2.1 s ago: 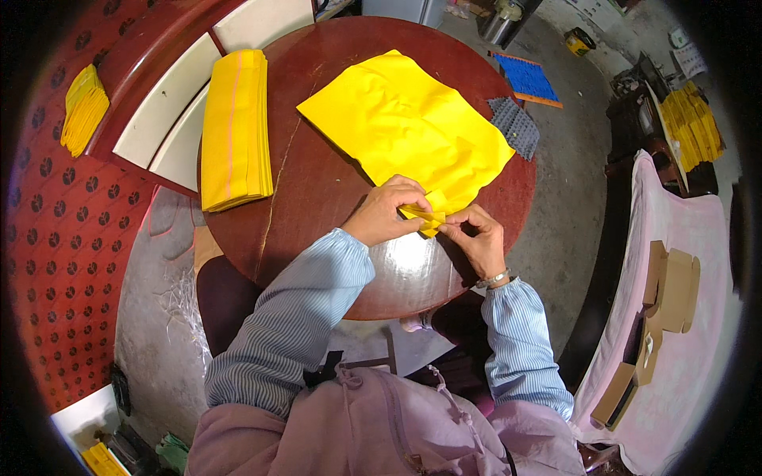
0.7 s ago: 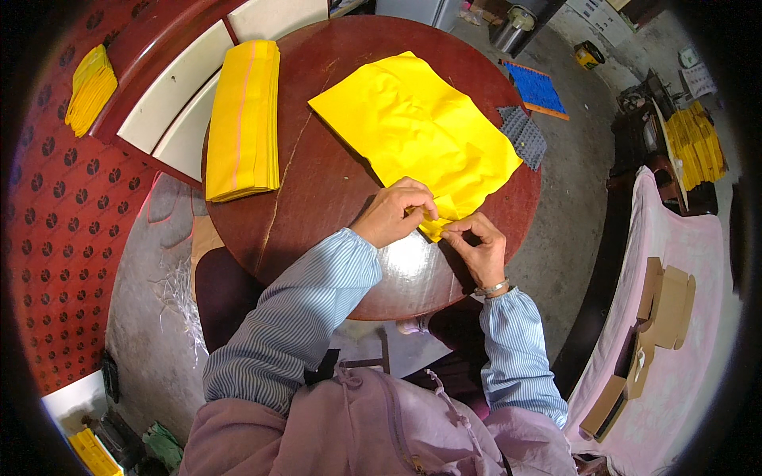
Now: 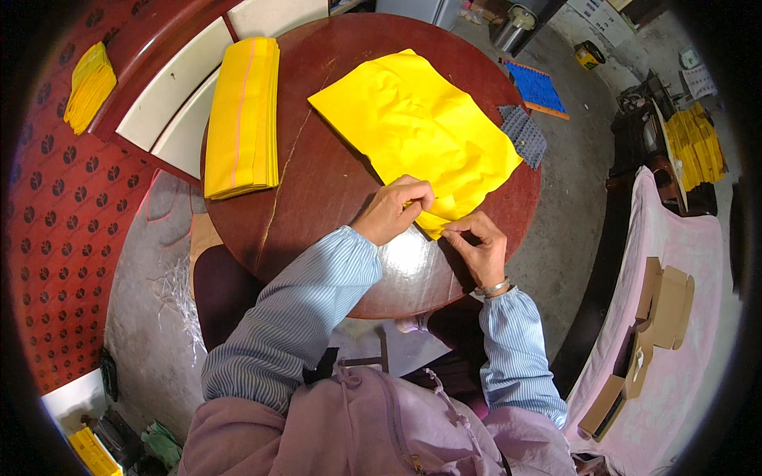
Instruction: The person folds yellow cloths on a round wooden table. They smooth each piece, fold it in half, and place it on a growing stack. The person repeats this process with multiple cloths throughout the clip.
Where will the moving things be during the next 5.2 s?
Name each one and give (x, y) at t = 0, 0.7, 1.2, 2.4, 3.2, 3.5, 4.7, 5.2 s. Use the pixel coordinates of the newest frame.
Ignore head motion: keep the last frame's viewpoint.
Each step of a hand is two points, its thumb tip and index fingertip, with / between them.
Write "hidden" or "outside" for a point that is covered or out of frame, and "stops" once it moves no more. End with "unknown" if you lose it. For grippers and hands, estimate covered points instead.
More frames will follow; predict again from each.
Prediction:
left hand: (420, 208)/(423, 205) (423, 204)/(425, 200) (424, 220)/(429, 215) (422, 208)/(423, 208) (425, 225)/(431, 215) (426, 211)/(424, 207) stops

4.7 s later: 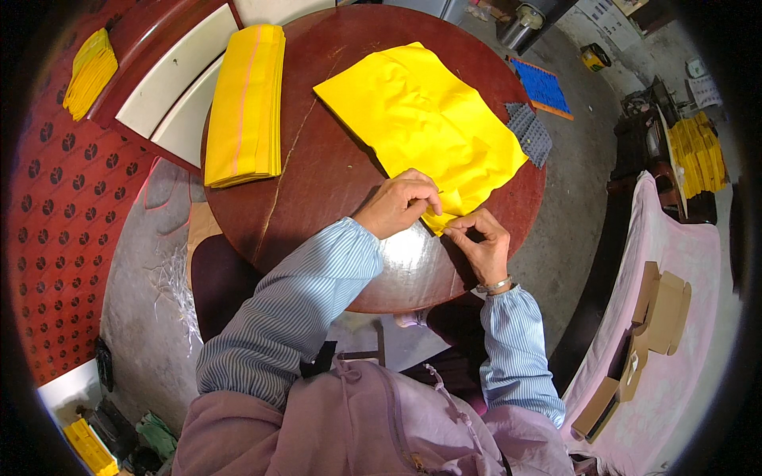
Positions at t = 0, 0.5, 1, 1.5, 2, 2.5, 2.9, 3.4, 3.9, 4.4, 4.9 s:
left hand: (425, 206)/(428, 209) (429, 206)/(432, 198) (428, 213)/(433, 212) (428, 205)/(431, 203) (432, 213)/(431, 208) (423, 214)/(435, 209) (430, 222)/(434, 214) (431, 221)/(433, 213) (428, 209)/(432, 197) stops
right hand: (447, 232)/(454, 224) (447, 233)/(453, 226) (447, 232)/(454, 225) (447, 232)/(454, 225) (447, 231)/(454, 224) (446, 232)/(454, 226) (447, 231)/(455, 225) (446, 231)/(455, 225) (533, 157)/(544, 141) (465, 234)/(469, 226) (450, 231)/(456, 224)

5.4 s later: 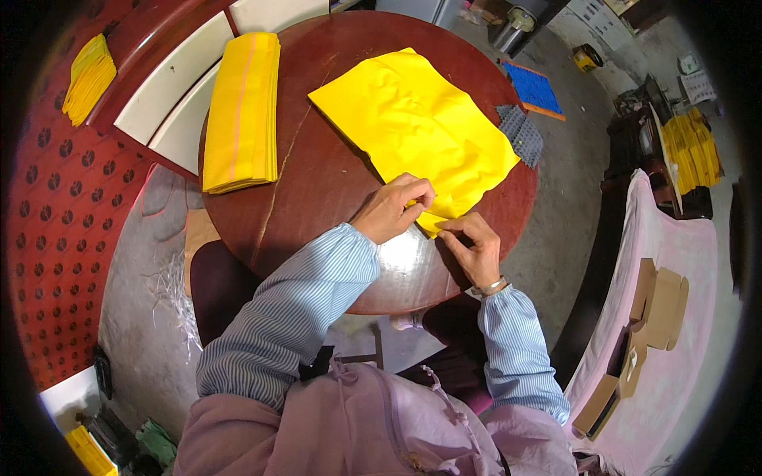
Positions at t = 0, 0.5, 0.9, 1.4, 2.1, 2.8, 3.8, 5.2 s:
left hand: (420, 211)/(422, 205) (423, 220)/(426, 212) (421, 210)/(423, 209) (421, 218)/(431, 214) (419, 220)/(425, 212) (420, 228)/(427, 213) (422, 226)/(425, 217) (420, 207)/(421, 194)
right hand: (443, 234)/(447, 226) (442, 233)/(449, 226) (443, 234)/(449, 226) (443, 233)/(449, 226) (441, 234)/(448, 226) (442, 232)/(449, 225) (441, 231)/(450, 226) (423, 232)/(448, 194)

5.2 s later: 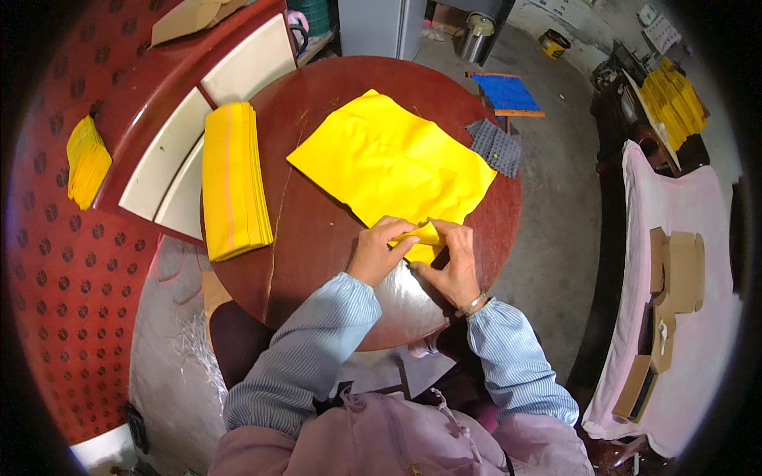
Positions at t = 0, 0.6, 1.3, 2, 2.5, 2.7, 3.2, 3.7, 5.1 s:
pile of flat yellow cloths: (393, 169) (366, 176) (357, 165) (362, 183) stops
yellow cloth sheets: hidden hidden (375, 192) (366, 262) (366, 255) (369, 260) (368, 271) (368, 271) (372, 266)
left hand: (410, 241)/(409, 229) (434, 234)/(430, 209) (385, 241)/(384, 190) (371, 321)/(382, 293) (285, 293)/(281, 275) (290, 296)/(277, 286) (294, 308)/(269, 293) (295, 313)/(267, 295) (365, 301)/(340, 265)
right hand: (417, 264)/(432, 225) (441, 216)/(438, 201) (441, 189)/(431, 179) (456, 306)/(441, 298) (456, 286)/(454, 267) (459, 287)/(463, 273) (458, 287)/(468, 286) (458, 297)/(470, 293) (457, 290)/(466, 285)

